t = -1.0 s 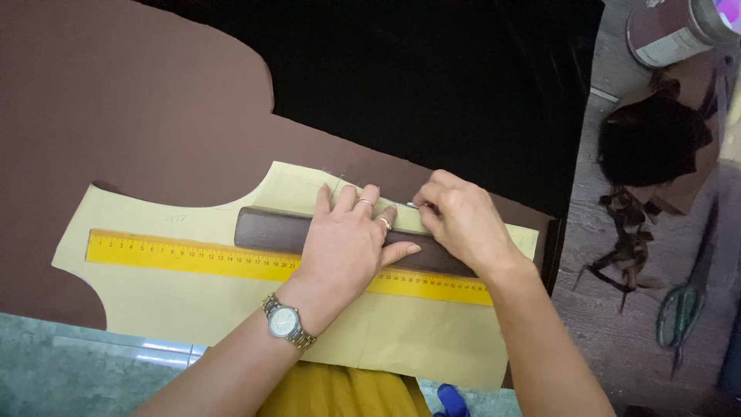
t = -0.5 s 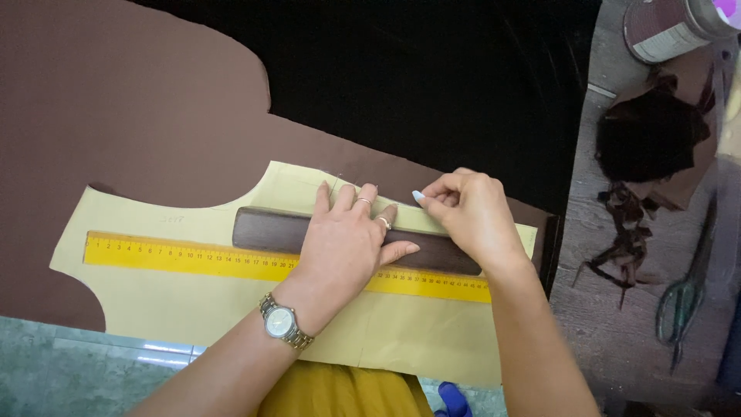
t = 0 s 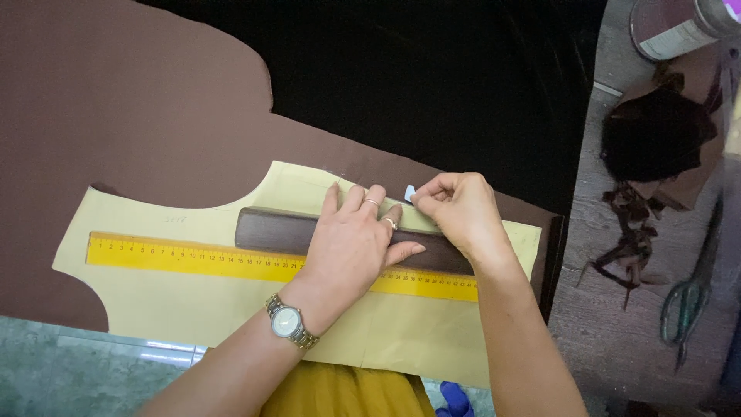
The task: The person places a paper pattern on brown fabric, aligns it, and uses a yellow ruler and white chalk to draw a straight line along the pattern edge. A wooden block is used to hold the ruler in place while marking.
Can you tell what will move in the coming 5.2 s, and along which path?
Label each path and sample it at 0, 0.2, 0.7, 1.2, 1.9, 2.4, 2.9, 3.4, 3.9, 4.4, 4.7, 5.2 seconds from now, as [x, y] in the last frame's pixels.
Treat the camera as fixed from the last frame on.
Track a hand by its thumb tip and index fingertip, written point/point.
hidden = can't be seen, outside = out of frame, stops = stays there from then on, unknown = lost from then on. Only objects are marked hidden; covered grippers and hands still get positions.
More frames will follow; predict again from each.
white tailor's chalk: [410, 193] [411, 197] [407, 199] [407, 191] [422, 200] [418, 205] [432, 208] [433, 208] [450, 209] [449, 211] [446, 212] [475, 211]
left hand: [421, 248]/[395, 211] [420, 248]/[395, 212] [421, 248]/[395, 212] [423, 249]/[395, 213] [445, 264]/[419, 219] [454, 270]/[420, 223] [456, 270]/[418, 224] [470, 276]/[437, 226] [472, 277]/[435, 227] [490, 282]/[454, 229] [490, 282]/[452, 230] [509, 290]/[471, 233]
right hand: [423, 206]/[415, 202] [423, 207]/[416, 206] [416, 205]/[413, 209] [417, 195]/[412, 199] [431, 204]/[428, 203] [428, 207]/[428, 210] [443, 211]/[444, 218] [445, 213]/[446, 219] [461, 214]/[464, 222] [459, 214]/[465, 225] [458, 216]/[463, 226] [485, 216]/[484, 222]

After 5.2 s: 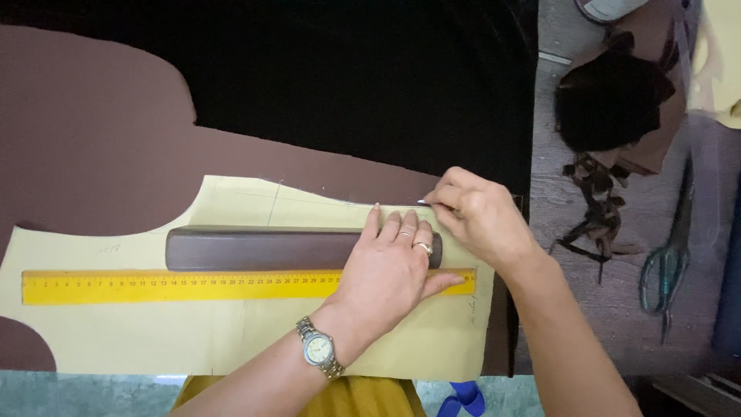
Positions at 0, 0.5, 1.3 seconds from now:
left hand: [461, 281]/[422, 225] [470, 276]/[426, 223] [481, 281]/[445, 221]

